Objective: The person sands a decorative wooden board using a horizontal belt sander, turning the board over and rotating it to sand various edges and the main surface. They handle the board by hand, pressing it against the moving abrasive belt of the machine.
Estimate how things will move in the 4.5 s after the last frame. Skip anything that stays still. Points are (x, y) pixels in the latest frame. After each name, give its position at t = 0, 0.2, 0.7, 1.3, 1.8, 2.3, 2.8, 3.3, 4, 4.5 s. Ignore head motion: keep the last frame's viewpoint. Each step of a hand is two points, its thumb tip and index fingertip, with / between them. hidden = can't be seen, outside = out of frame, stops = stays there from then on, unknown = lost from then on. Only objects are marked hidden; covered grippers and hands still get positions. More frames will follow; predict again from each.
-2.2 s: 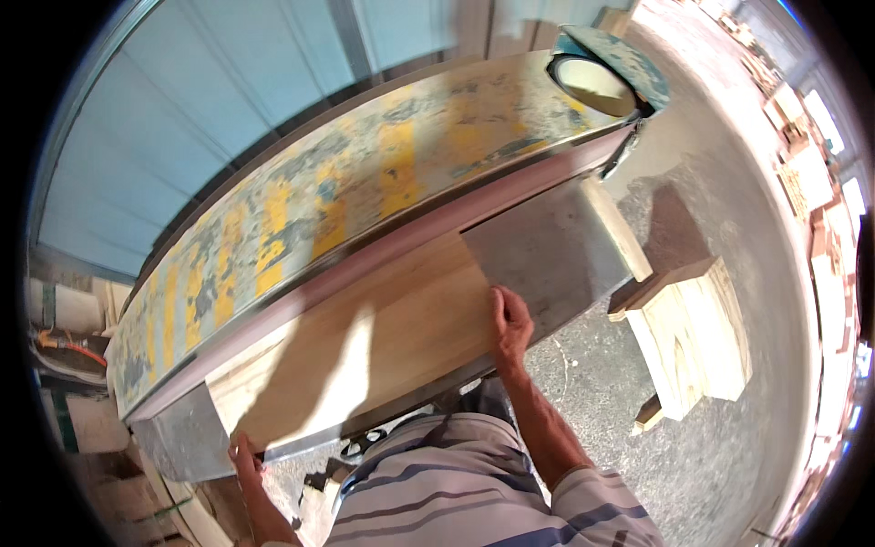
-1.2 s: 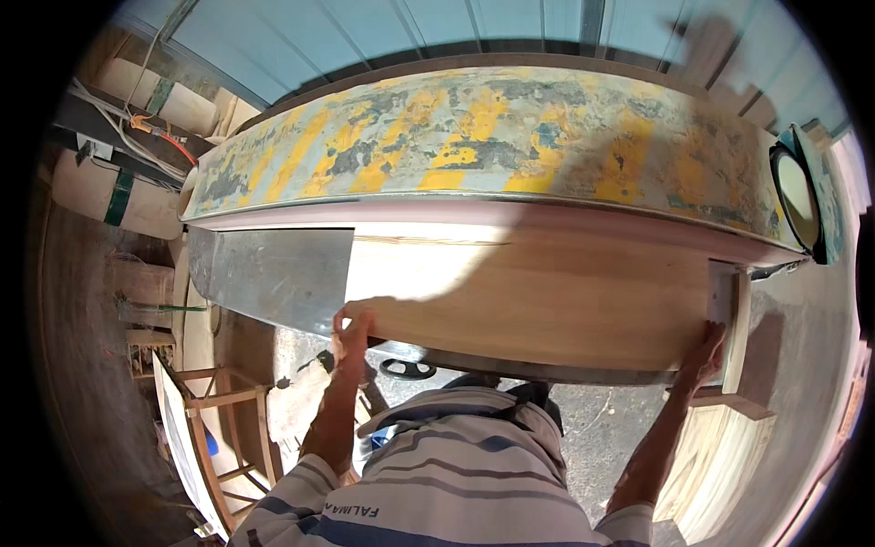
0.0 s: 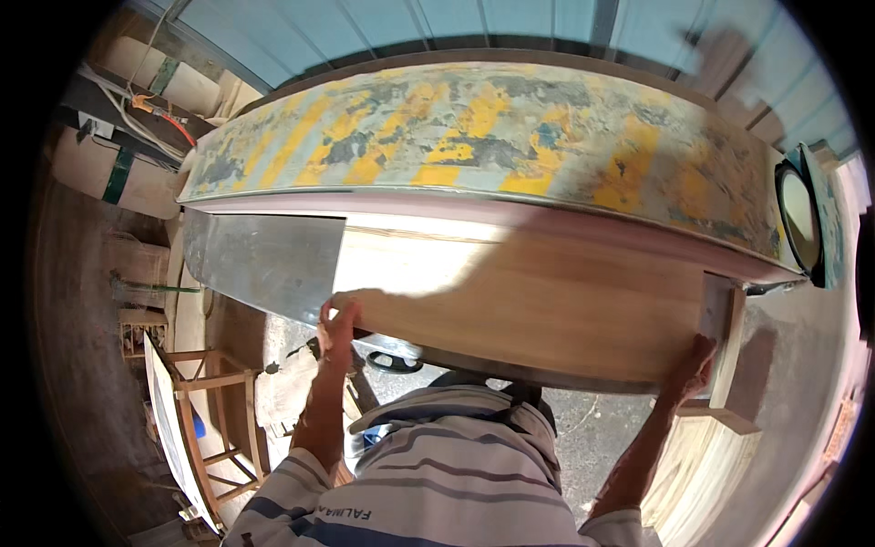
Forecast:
long light wooden board: (526, 298) (505, 296) (525, 301) (496, 298) (463, 335) (472, 328) (508, 319) (446, 318) (429, 327) (452, 321)
left hand: (349, 305)/(336, 302) (326, 304)/(319, 297) (341, 309)/(332, 303) (338, 302)/(322, 299) (291, 339)/(291, 343) (269, 309)/(274, 302) (276, 267)/(289, 257) (282, 279)/(296, 272) (255, 311)/(274, 287) (271, 300)/(288, 279)
right hand: (708, 340)/(691, 335) (689, 336)/(672, 334) (703, 342)/(692, 335) (694, 333)/(678, 330) (641, 363)/(637, 357) (644, 348)/(649, 334) (688, 369)/(695, 346) (740, 359)/(741, 332) (745, 358)/(741, 331) (730, 355)/(730, 329)

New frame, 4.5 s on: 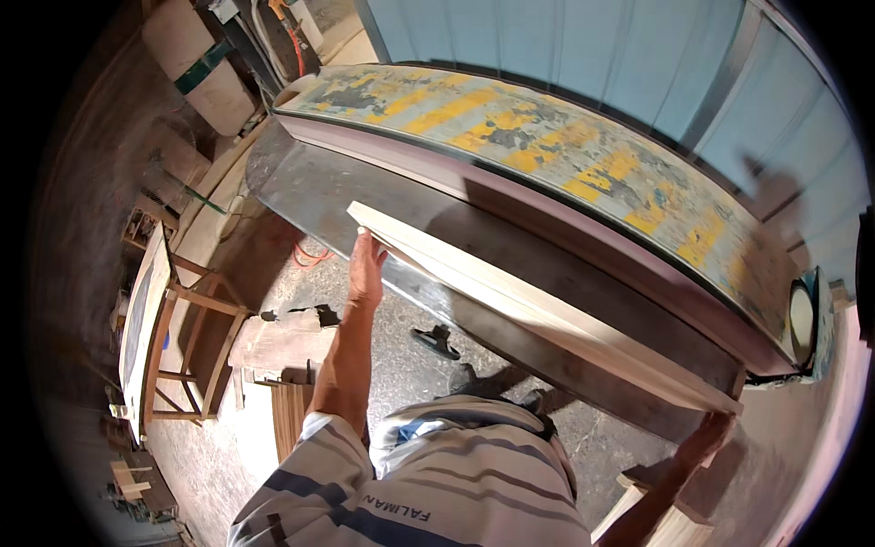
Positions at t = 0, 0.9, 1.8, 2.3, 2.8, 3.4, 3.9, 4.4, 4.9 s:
long light wooden board: (536, 312) (559, 332) (571, 324) (562, 313) (576, 321) (509, 336) (511, 329) (509, 324) (543, 394)
left hand: (358, 232)/(377, 223) (407, 256)/(397, 263) (421, 286)/(404, 275) (393, 262)/(387, 259) (416, 272)/(397, 263) (335, 288)/(328, 282) (406, 328)/(421, 321) (373, 319)/(401, 315) (443, 420)/(480, 358)
right hand: (727, 414)/(729, 397) (686, 406)/(683, 422) (700, 404)/(697, 402) (684, 395)/(681, 390) (701, 398)/(693, 394) (641, 405)/(644, 402) (638, 382)/(643, 385) (640, 371)/(644, 371) (644, 503)/(640, 476)

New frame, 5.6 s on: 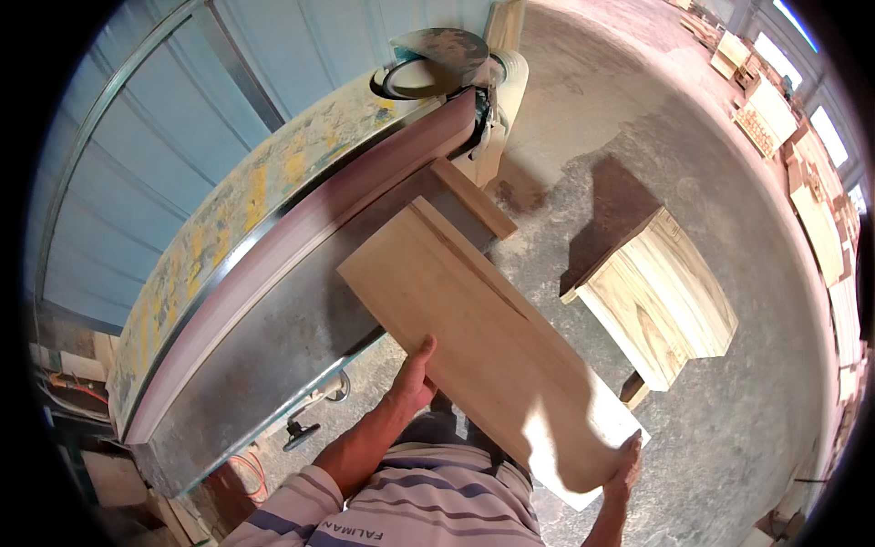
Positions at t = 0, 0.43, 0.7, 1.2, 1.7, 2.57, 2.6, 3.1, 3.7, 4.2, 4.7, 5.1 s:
long light wooden board: (489, 342) (506, 328) (500, 325) (492, 312) (484, 308) (486, 309) (487, 309) (495, 315) (485, 309) (481, 310) (491, 322) (505, 306)
left hand: (429, 337)/(444, 331) (441, 304)/(444, 301) (453, 313)/(452, 312) (448, 298)/(447, 303) (441, 293)/(441, 296) (441, 293)/(441, 296) (441, 293)/(441, 296) (450, 300)/(445, 304) (440, 292)/(441, 295) (437, 293)/(440, 295) (421, 285)/(433, 285) (430, 278)/(445, 273)
right hand: (641, 444)/(634, 428) (633, 424)/(624, 411) (626, 413)/(615, 399) (624, 404)/(614, 390) (619, 396)/(603, 389) (621, 394)/(603, 389) (620, 393)/(603, 389) (625, 400)/(608, 391) (619, 391)/(602, 386) (615, 394)/(600, 389) (595, 388)/(576, 392) (618, 406)/(594, 407)

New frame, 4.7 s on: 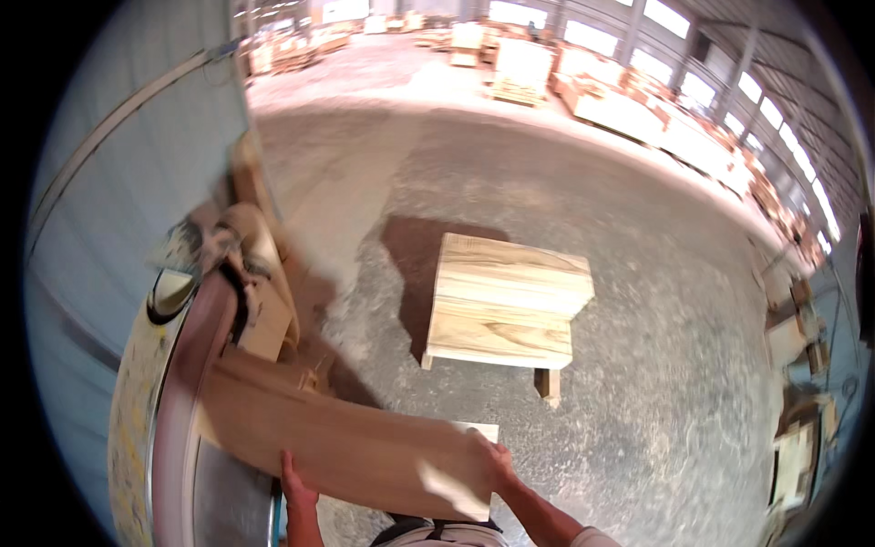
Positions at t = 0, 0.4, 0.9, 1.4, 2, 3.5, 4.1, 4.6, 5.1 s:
long light wooden board: (349, 449) (336, 437) (293, 373) (409, 458) (421, 463) (382, 448) (384, 458) (357, 449) (341, 445)
left hand: (280, 454)/(293, 445) (270, 451)/(285, 437) (240, 426)/(237, 400) (367, 486)/(358, 467) (381, 492)/(373, 474) (253, 460)/(263, 441) (295, 475)/(304, 463) (310, 459)/(316, 455) (297, 455)/(307, 453)
right hand: (473, 436)/(466, 447) (506, 433)/(487, 448) (496, 426)/(487, 426) (528, 400)/(491, 409) (524, 421)/(481, 417) (567, 419)/(548, 423) (558, 415)/(543, 412) (518, 419)/(497, 423) (506, 427)/(491, 429)

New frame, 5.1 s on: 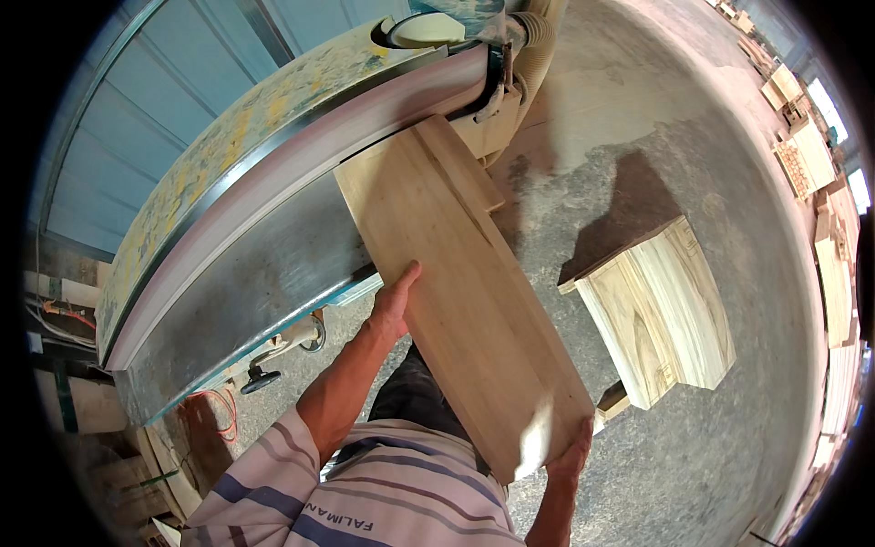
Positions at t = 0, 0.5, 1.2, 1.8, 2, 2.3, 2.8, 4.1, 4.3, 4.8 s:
left hand: (418, 265)/(423, 268) (412, 254)/(417, 257) (412, 254)/(417, 257) (415, 262)/(418, 265) (421, 273)/(423, 276) (416, 264)/(418, 270) (411, 256)/(415, 261) (408, 257)/(413, 261) (410, 255)/(421, 257) (391, 243)/(406, 247)
right hand: (594, 419)/(577, 405) (587, 410)/(572, 398) (586, 410)/(570, 399) (586, 414)/(573, 400) (593, 424)/(579, 408) (589, 418)/(575, 405) (585, 411)/(570, 401) (582, 410)/(569, 396) (575, 414)/(563, 402) (570, 401)/(550, 395)

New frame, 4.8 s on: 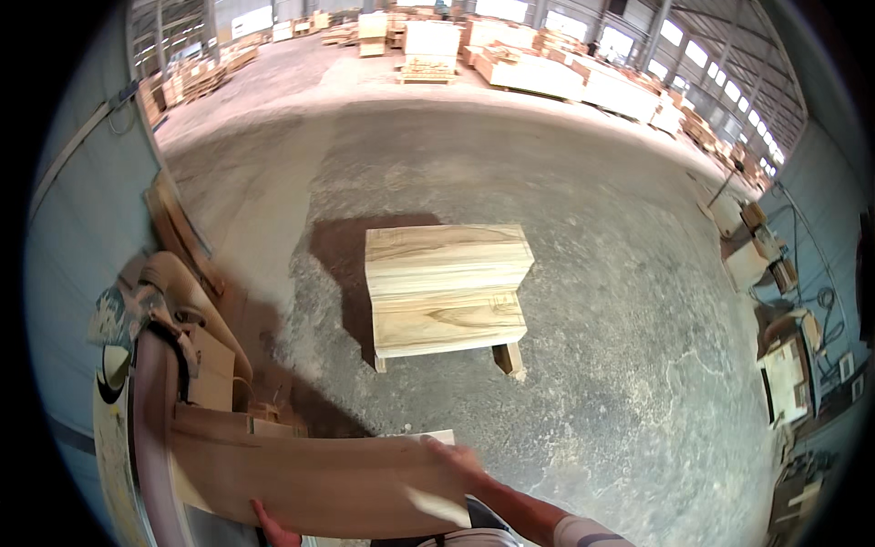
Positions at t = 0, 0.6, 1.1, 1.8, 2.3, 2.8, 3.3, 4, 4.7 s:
long light wooden board: (321, 485) (264, 439) (293, 403) (408, 466) (442, 460) (440, 453) (450, 425) (294, 399) (346, 468)
left hand: (255, 500)/(268, 489) (225, 482)/(230, 465) (288, 486)/(273, 463) (381, 500)/(366, 482) (404, 496)/(396, 483) (408, 488)/(398, 473) (392, 485)/(386, 470) (244, 441)/(229, 420) (260, 506)/(266, 485)
right hand: (436, 442)/(432, 450) (475, 414)/(455, 430) (466, 408)/(456, 412) (520, 401)/(465, 403) (523, 406)/(493, 400) (518, 407)/(521, 382) (403, 500)/(403, 469) (520, 420)/(525, 417) (545, 397)/(529, 390)

